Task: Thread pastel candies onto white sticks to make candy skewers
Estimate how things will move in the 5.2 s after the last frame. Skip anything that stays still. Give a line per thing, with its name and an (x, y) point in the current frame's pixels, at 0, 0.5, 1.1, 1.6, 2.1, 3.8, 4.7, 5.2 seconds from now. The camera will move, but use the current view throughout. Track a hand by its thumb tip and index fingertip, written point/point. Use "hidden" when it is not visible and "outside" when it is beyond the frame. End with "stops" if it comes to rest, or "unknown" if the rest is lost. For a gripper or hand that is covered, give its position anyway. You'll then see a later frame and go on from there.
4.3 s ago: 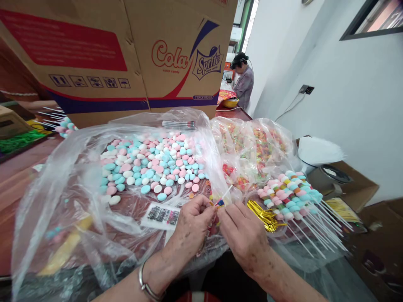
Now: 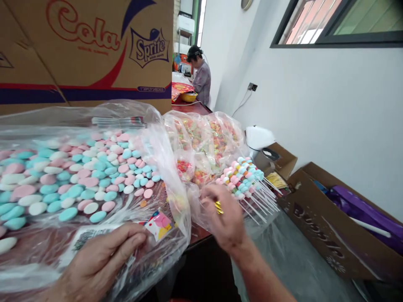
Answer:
printed clear candy wrapper: (131, 237) (141, 230) (120, 246) (126, 247) (122, 255) outside outside outside
pastel candy skewer: hidden (245, 181) (184, 215) (180, 219) (176, 226) (148, 272) outside (146, 284)
right hand: (209, 200)/(204, 194) (260, 197)/(257, 192) (222, 213)/(209, 210) (218, 215)/(208, 213) (212, 214)/(203, 214) (185, 237)/(186, 243) (192, 254)/(188, 265) (188, 244)/(187, 250)

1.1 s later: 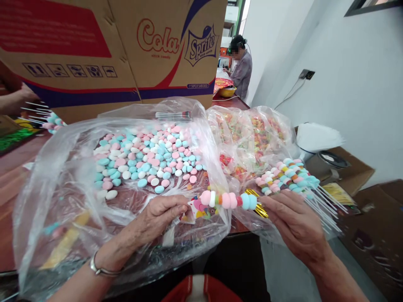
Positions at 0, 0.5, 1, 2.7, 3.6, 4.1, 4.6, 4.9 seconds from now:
printed clear candy wrapper: (179, 211) (183, 214) (181, 219) (163, 291) outside (161, 285) (168, 279) (172, 246)
pastel candy skewer: (229, 200) (225, 204) (222, 209) (199, 238) (205, 262) (200, 246) (200, 238) (198, 234)
left hand: (187, 208)/(191, 217) (189, 208)/(189, 221) (191, 210)/(187, 221) (201, 269)/(201, 235) outside/(195, 289) (201, 297)/(200, 267) (207, 272)/(201, 237) (192, 260)/(193, 245)
right hand: (270, 209)/(256, 202) (265, 209)/(253, 205) (258, 206)/(248, 204) (230, 220)/(230, 226) (237, 237)/(231, 245) (234, 227)/(231, 232) (228, 224)/(227, 231) (231, 223)/(233, 232)

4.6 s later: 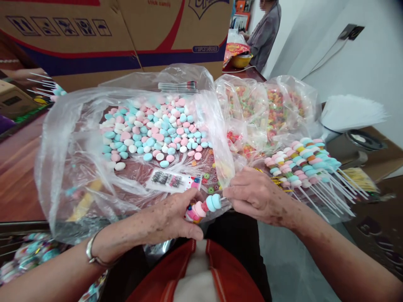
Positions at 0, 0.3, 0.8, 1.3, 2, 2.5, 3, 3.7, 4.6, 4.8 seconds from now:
printed clear candy wrapper: (168, 240) (173, 214) (165, 244) (172, 233) (178, 233) (190, 215) (183, 224) (179, 208) (170, 216) (169, 220)
pastel candy skewer: (200, 209) (198, 205) (193, 219) (189, 219) (190, 222) (193, 213) (185, 221) (181, 206) (171, 214) (171, 217)
left hand: (205, 238)/(201, 208) (192, 226)/(193, 214) (209, 243)/(203, 225) (193, 248)/(193, 232) (207, 246)/(206, 225) (203, 230)/(205, 216) (204, 186)/(204, 209) (193, 173)/(189, 190) (197, 191)/(192, 202) (199, 194)/(192, 206)
right hand: (229, 198)/(228, 205) (232, 197)/(234, 206) (217, 210)/(218, 212) (223, 205)/(217, 203) (215, 212)/(218, 215) (214, 206)/(219, 210) (208, 178)/(200, 161) (187, 187)/(190, 188) (202, 183)/(197, 189) (202, 197)/(192, 183)

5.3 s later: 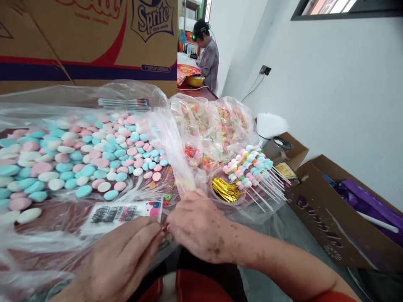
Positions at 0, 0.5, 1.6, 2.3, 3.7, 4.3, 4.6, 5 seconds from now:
printed clear candy wrapper: (164, 237) (141, 237) (157, 237) (127, 268) (4, 225) hidden hidden hidden
pastel candy skewer: (164, 237) (141, 237) (157, 237) (131, 265) (4, 225) hidden hidden hidden
printed clear candy wrapper: (122, 214) (122, 214) (122, 214) (122, 214) (122, 214) (122, 214) (133, 221) (136, 219)
left hand: (154, 239)/(163, 233) (151, 224)/(147, 234) (170, 206)/(168, 209) (167, 244)/(172, 241) (34, 247)/(31, 230) (38, 270)/(43, 262) (135, 215)/(132, 219) (131, 210)/(128, 220)
right hand: (175, 221)/(179, 225) (228, 186)/(226, 186) (175, 209)/(175, 223) (166, 248)/(171, 241) (93, 265)/(83, 277) (160, 207)/(156, 213) (162, 215)/(158, 221) (149, 221)/(156, 197)

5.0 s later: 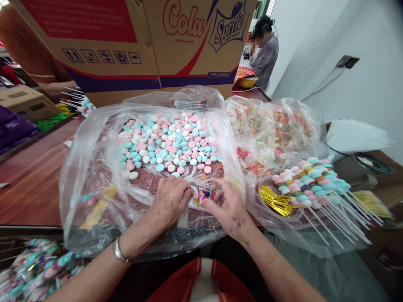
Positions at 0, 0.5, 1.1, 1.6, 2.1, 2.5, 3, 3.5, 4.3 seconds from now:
printed clear candy wrapper: (193, 196) (197, 198) (215, 192) (210, 192) (191, 184) (188, 182) (188, 182) (188, 184) (190, 189)
pastel candy skewer: hidden hidden hidden (325, 171) (248, 174) (244, 171) (234, 180) (230, 180) (222, 185)
left hand: (191, 188)/(187, 195) (205, 194)/(201, 201) unknown
right hand: (205, 201)/(210, 183) (215, 189)/(213, 197) (248, 185)/(244, 192) (347, 195)/(343, 201) (292, 188)/(283, 180) (285, 184)/(276, 177) (275, 195)/(267, 187) (268, 190)/(260, 186) (259, 187)/(250, 187)

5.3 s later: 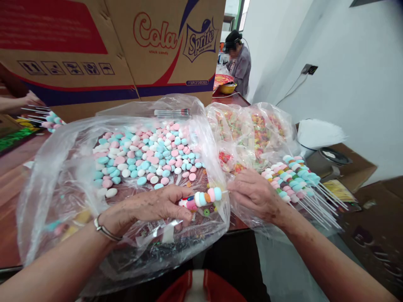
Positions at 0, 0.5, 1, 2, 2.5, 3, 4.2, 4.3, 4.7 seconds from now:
printed clear candy wrapper: (173, 210) (175, 213) (177, 213) (179, 194) (182, 193) (181, 200) (179, 209) (178, 209) (176, 215)
pastel candy skewer: (199, 200) (196, 207) (195, 206) (194, 190) (188, 192) (184, 198) (182, 207) (181, 206) (179, 212)
left hand: (196, 221)/(201, 216) (196, 225)/(197, 220) (200, 225)/(204, 205) (214, 199)/(219, 158) (195, 213)/(198, 207) (208, 176)/(201, 201) (202, 187)/(205, 199) (203, 190)/(205, 205) (202, 198)/(198, 207)
right hand: (231, 192)/(227, 196) (226, 203)/(223, 205) (226, 196)/(233, 206) (219, 187)/(219, 195) (219, 186)/(216, 189) (217, 167)/(211, 152) (205, 188)/(200, 191) (206, 185)/(200, 190) (208, 203)/(196, 190)

